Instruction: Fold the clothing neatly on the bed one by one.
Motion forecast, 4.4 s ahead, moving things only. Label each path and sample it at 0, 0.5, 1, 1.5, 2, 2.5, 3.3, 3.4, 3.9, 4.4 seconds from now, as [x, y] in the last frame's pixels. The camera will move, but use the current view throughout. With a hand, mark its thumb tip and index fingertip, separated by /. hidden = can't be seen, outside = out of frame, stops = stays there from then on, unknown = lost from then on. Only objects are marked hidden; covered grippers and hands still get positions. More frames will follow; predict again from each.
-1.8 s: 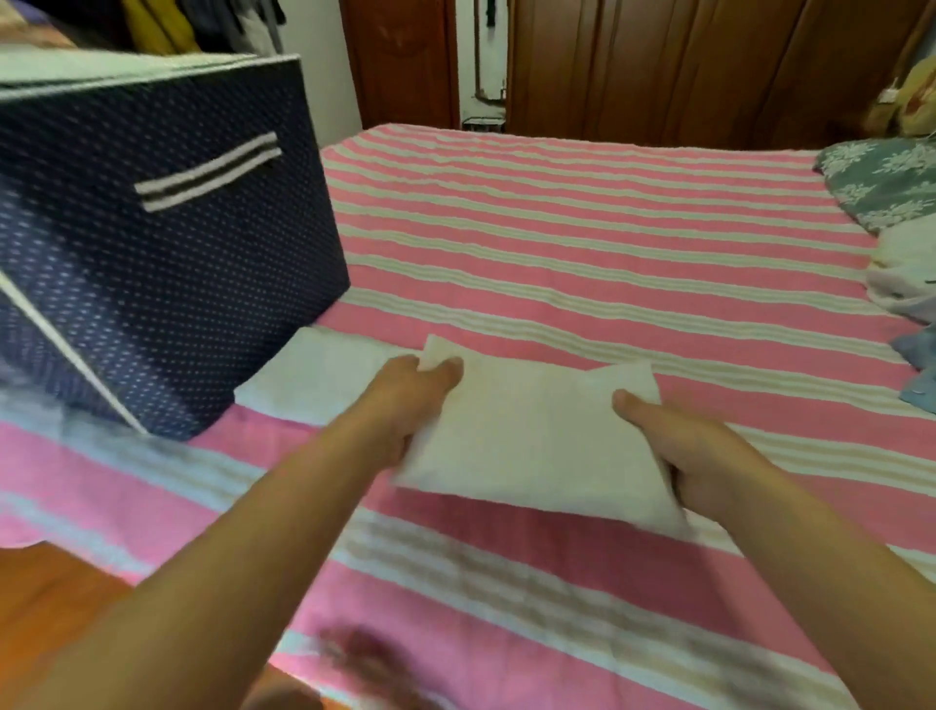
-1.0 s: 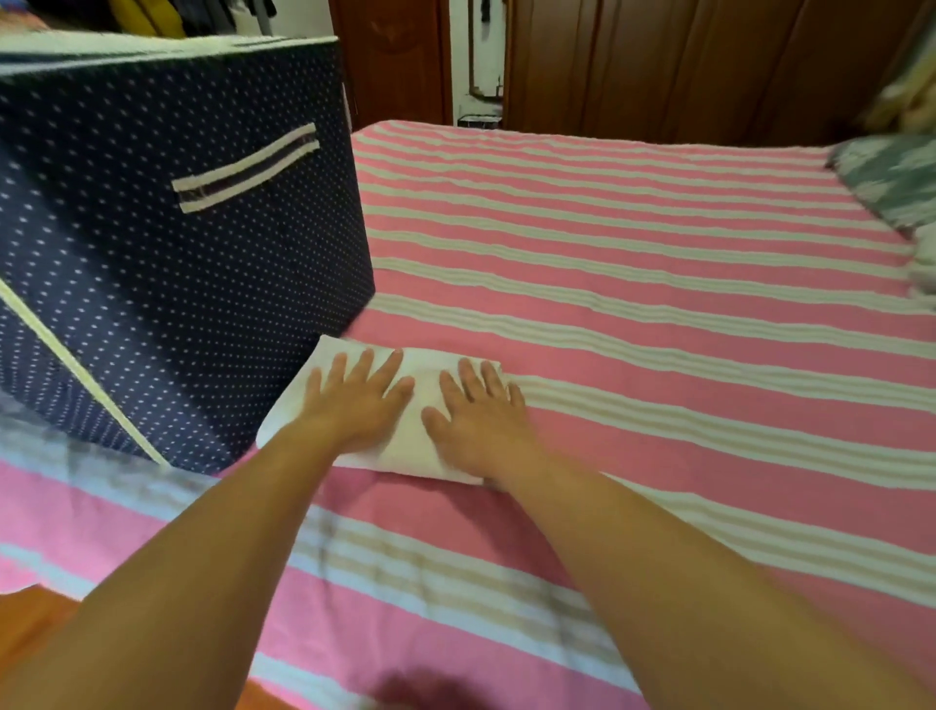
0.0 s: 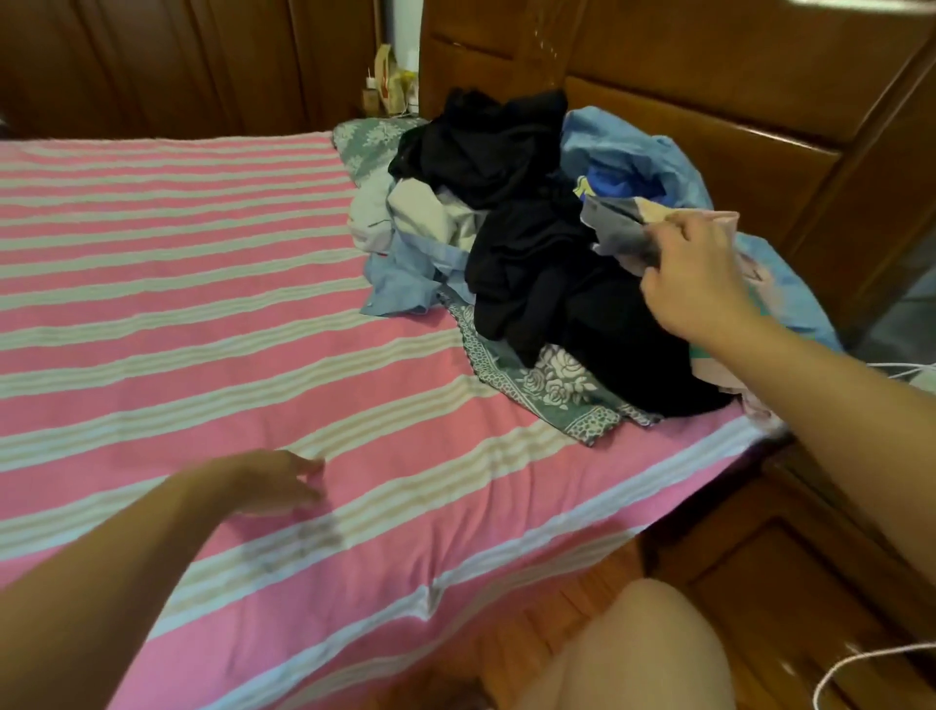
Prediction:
pink printed T-shirt: [709, 285] [696, 287] [464, 113] outside [69, 562] [96, 559] [78, 565] [108, 560] [91, 548] [101, 562]
left hand: [321, 492]/[324, 454] [323, 500]/[326, 457] [366, 300]/[352, 246] outside [184, 704]/[219, 595] outside/[135, 687] outside outside outside outside
right hand: [654, 271]/[656, 237] [691, 209]/[698, 209] outside outside [307, 596]/[301, 554] [178, 595]/[157, 596] [426, 636]/[426, 632] [448, 564]/[440, 578] [507, 461]/[487, 437] [532, 527]/[505, 473]

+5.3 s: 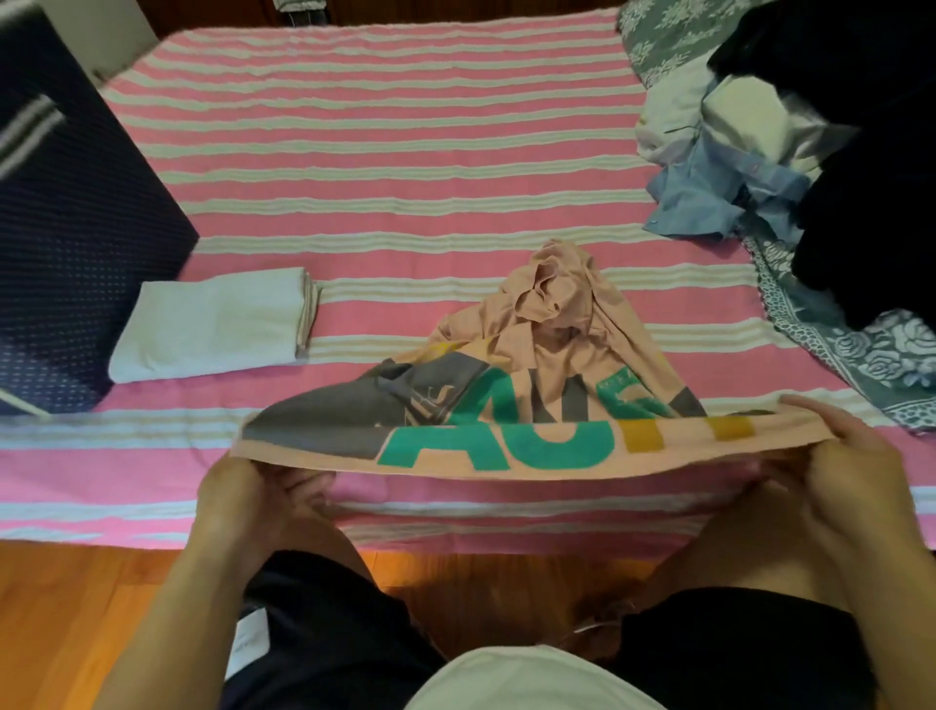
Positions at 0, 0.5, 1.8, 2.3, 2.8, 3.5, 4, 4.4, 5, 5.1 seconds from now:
pink printed T-shirt: [534, 381] outside [488, 326] [493, 334] [486, 343] [480, 275] outside [489, 213] [499, 356] [499, 357]
left hand: [284, 453]/[300, 430] outside [267, 496]/[283, 461] [300, 494]/[300, 489] [231, 499]/[262, 479] [264, 248]/[289, 239] outside [125, 325]/[164, 324] [251, 525]/[273, 527] [255, 530]/[283, 525]
right hand: [789, 452]/[770, 411] outside [727, 437]/[728, 409] [723, 444]/[735, 419] [741, 449]/[735, 422] [668, 199]/[636, 199] outside [863, 134]/[830, 178] [771, 459]/[762, 447] [760, 455]/[745, 442]

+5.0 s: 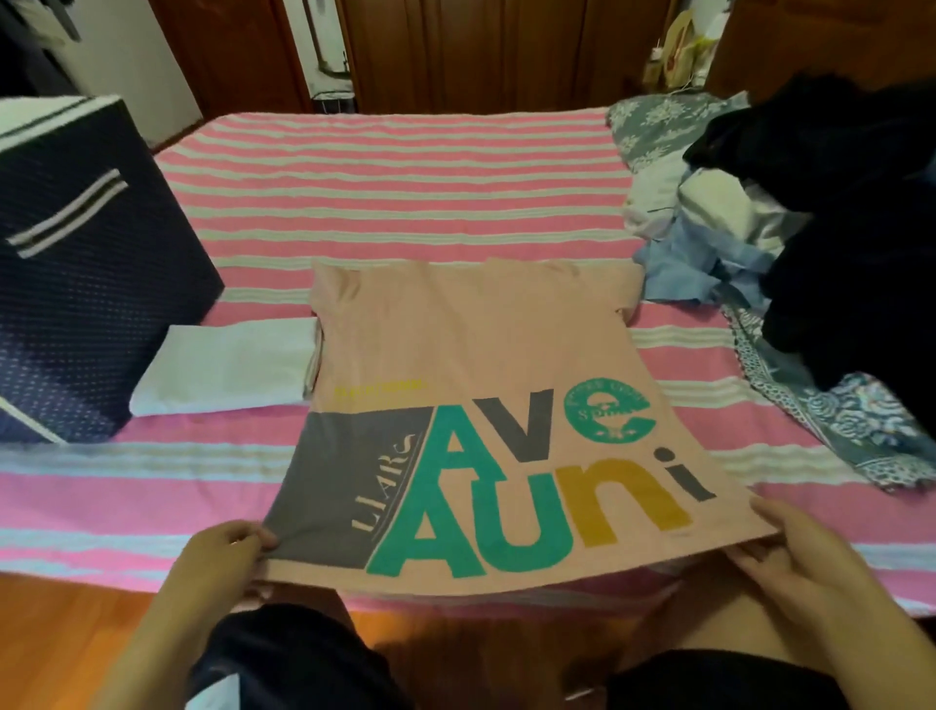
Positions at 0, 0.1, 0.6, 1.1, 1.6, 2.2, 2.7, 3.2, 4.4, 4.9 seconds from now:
pink printed T-shirt: [490, 403] [490, 404] [482, 373] [531, 294] [574, 165] [408, 279] [413, 284] [435, 276] [491, 316] outside
left hand: [248, 557]/[268, 560] [252, 561]/[278, 558] [498, 416]/[503, 440] [602, 21]/[632, 86] outside outside outside outside [272, 152]/[285, 137] outside
right hand: [744, 510]/[735, 497] [733, 504]/[719, 492] [529, 406]/[500, 415] [612, 127]/[651, 75] outside [521, 53]/[544, 17] [434, 45]/[444, 69] [567, 209]/[552, 211] [673, 169]/[669, 171] outside

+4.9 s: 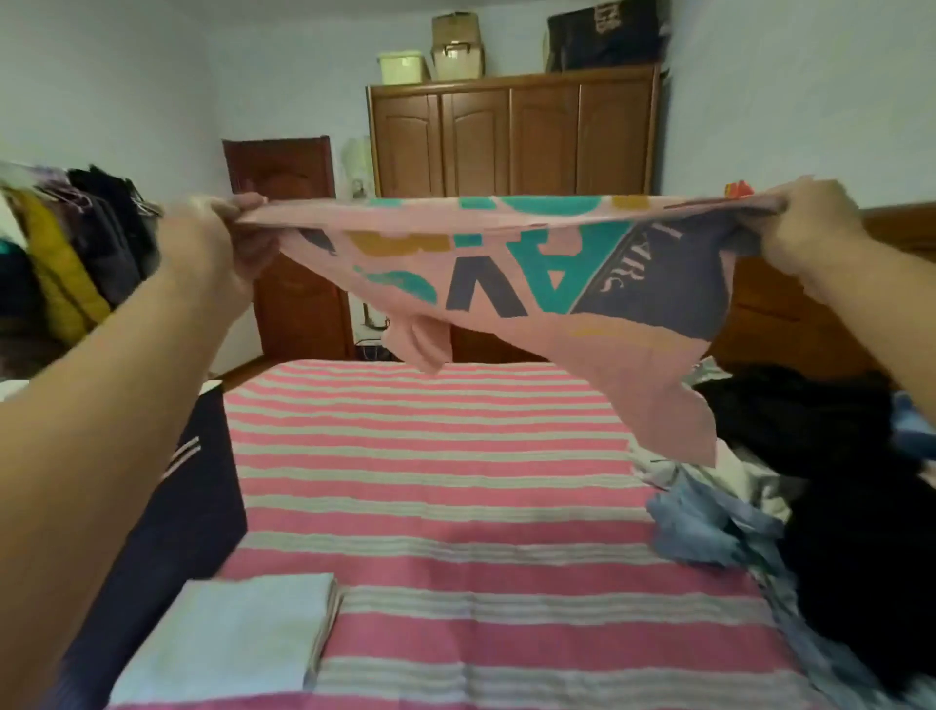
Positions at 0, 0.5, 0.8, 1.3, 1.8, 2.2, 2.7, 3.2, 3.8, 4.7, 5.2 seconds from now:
pink printed T-shirt: [534, 293] [508, 633] [509, 662] [504, 687] [504, 687] [515, 685] [526, 674] [517, 677] [524, 691] [509, 641] [515, 612]
left hand: [233, 223]/[259, 203] outside outside outside [519, 576]/[513, 569] [524, 588]/[520, 570] [525, 587]/[521, 572] [524, 587]/[517, 574] [523, 587]/[518, 574] [618, 593]/[616, 593] [648, 596]/[647, 585]
right hand: [737, 213]/[736, 212] outside outside outside [661, 566]/[665, 575] [610, 534]/[616, 536] [674, 546]/[674, 525] [585, 489]/[585, 481] [594, 519]/[598, 523] [607, 520]/[608, 524] [615, 506]/[610, 491]

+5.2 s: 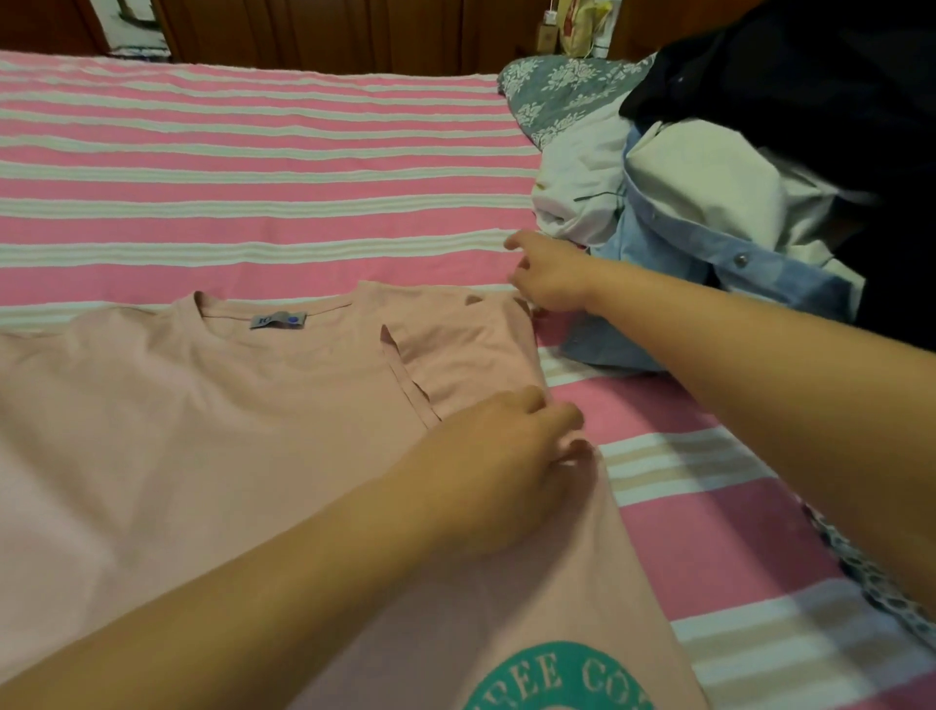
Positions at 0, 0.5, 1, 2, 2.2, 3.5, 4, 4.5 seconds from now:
pink printed T-shirt: [307, 490] [367, 559] [350, 573] [362, 592] [330, 602] [165, 513] [114, 527] [77, 589]
left hand: [571, 456]/[568, 427] [403, 310]/[403, 330] [382, 345]/[408, 330] [376, 338]/[388, 334] [377, 353]/[372, 326] outside outside outside
right hand: [512, 274]/[506, 248] [472, 471]/[484, 403] [510, 470]/[495, 461] [505, 492]/[501, 483] [506, 497]/[496, 492] outside outside outside

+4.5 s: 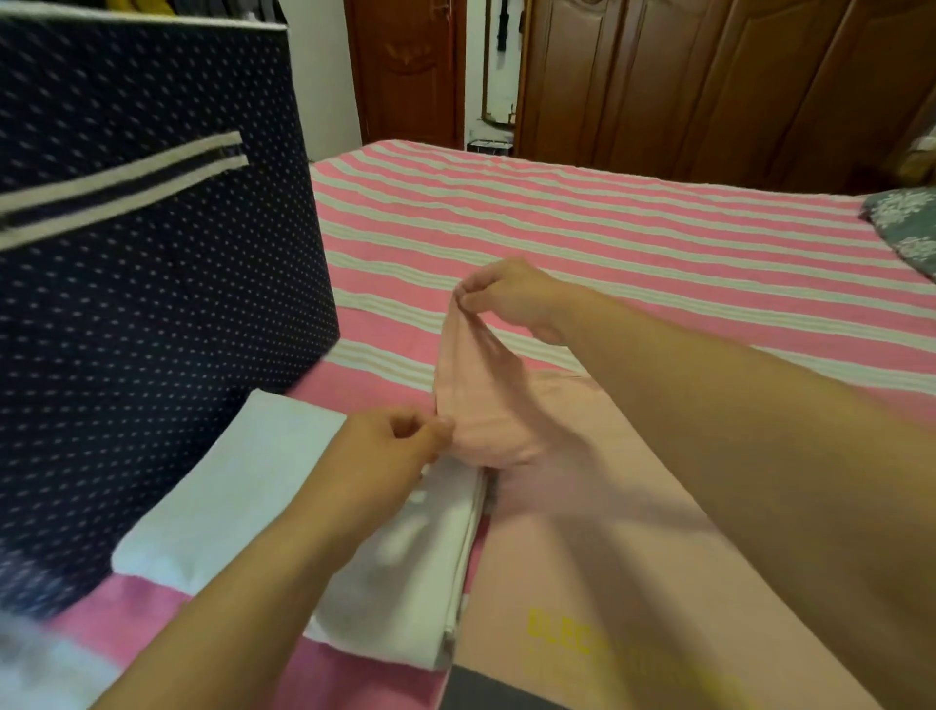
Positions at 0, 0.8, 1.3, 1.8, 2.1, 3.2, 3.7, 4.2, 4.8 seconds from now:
pink printed T-shirt: [643, 571] [683, 578] [729, 611] [677, 593] [708, 603] [757, 663] outside outside outside
left hand: [451, 419]/[446, 449] [529, 393]/[507, 367] [510, 537]/[523, 518] [520, 486]/[505, 495] [512, 492]/[518, 478] [518, 483]/[514, 466] outside outside outside
right hand: [465, 303]/[455, 301] [484, 271]/[502, 295] [603, 367]/[581, 355] [549, 359]/[553, 361] [601, 371]/[620, 391] [578, 447]/[566, 425] [517, 402]/[523, 419] [657, 375]/[640, 355] [814, 469]/[795, 469]

